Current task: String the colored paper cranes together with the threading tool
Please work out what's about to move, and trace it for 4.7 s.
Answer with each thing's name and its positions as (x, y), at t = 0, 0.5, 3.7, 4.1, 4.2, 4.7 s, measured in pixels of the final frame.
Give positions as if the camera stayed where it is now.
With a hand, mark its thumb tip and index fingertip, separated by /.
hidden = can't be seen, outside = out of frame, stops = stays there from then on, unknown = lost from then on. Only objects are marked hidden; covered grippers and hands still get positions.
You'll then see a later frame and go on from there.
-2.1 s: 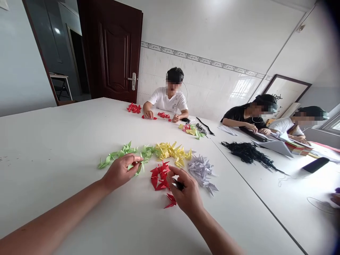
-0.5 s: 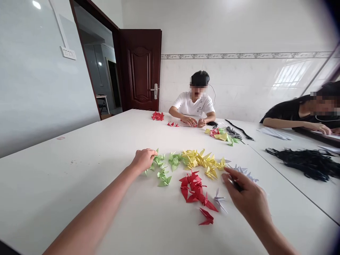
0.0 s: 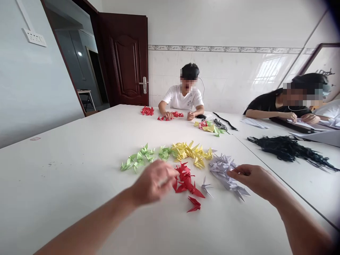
black thread snips: (237, 172) (233, 180) (233, 227) stops
left hand: (171, 178)/(178, 176) (182, 203)/(188, 198) (178, 199)/(186, 198) (180, 199)/(186, 197) stops
right hand: (226, 172)/(234, 178) (231, 185)/(231, 186) unknown

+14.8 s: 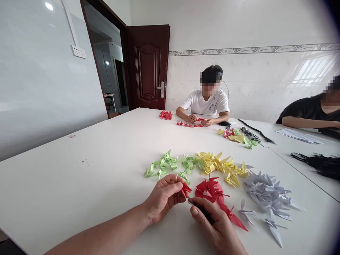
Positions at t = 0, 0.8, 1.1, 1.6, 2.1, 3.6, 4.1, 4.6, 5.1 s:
black thread snips: (201, 210) (199, 213) (202, 223) (244, 206) (237, 202) (217, 213) stops
red paper crane: (185, 190) (184, 193) (188, 197) (190, 202) (195, 202) hidden hidden hidden hidden
red paper crane: (235, 219) (235, 219) (235, 219) (235, 219) (229, 211) (195, 201) (198, 205) stops
left hand: (183, 184)/(182, 184) (184, 189)/(183, 185) (186, 194)/(188, 191) (191, 206)/(192, 203) (191, 203)/(195, 203) (194, 194)/(193, 189) (197, 202)/(199, 198) stops
right hand: (192, 207)/(187, 204) (189, 211)/(185, 206) (198, 217)/(191, 207) (230, 204)/(235, 206) (233, 201)/(235, 212) (209, 213)/(203, 202) (209, 214)/(203, 209) stops

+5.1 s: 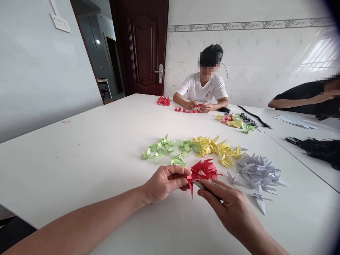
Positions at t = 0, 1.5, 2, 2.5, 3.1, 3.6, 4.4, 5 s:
black thread snips: (207, 189) (225, 184) (221, 182) (205, 186) (203, 185) (213, 194) (243, 172) (265, 182)
pale lavender paper crane: (232, 178) (208, 172) (191, 175) (193, 180) (193, 181) (196, 183) (234, 171) (230, 170)
left hand: (191, 181)/(192, 178) (199, 182)/(196, 167) (191, 184)/(189, 158) (191, 187)/(196, 163) (191, 188)/(198, 172) (192, 190)/(195, 167) (178, 169)/(183, 168) (178, 169)/(182, 170)
right hand: (202, 188)/(195, 186) (220, 180)/(212, 178) (208, 181)/(206, 171) (205, 188)/(195, 178) (205, 188)/(194, 181) (205, 193)/(195, 179) (237, 170)/(237, 173) (255, 182)/(259, 186)

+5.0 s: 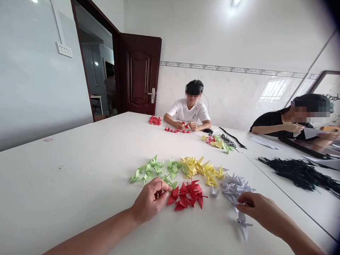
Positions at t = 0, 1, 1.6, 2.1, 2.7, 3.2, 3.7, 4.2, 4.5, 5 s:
black thread snips: (245, 203) (204, 223) (196, 218) (196, 219) (194, 217) (194, 215) (197, 217) (198, 224) (225, 198) (231, 192)
pale lavender paper crane: (243, 225) (185, 216) (179, 208) (179, 207) (179, 208) (179, 207) (180, 208) (183, 214) (211, 190) (223, 184)
left hand: (166, 193)/(171, 194) (185, 216)/(185, 206) (180, 202)/(180, 197) (180, 202)/(179, 198) (180, 204)/(180, 200) (180, 202)/(180, 199) (180, 203)/(181, 200) (185, 210)/(185, 210) (181, 211)/(184, 207) (182, 212)/(182, 209)
right hand: (237, 204)/(241, 208) (195, 217)/(187, 210) (188, 218)/(187, 218) (188, 218)/(187, 221) (189, 216)/(190, 225) (190, 217)/(189, 223) (189, 220)/(185, 210) (193, 222)/(185, 219) (217, 198)/(214, 196) (221, 192)/(222, 191)

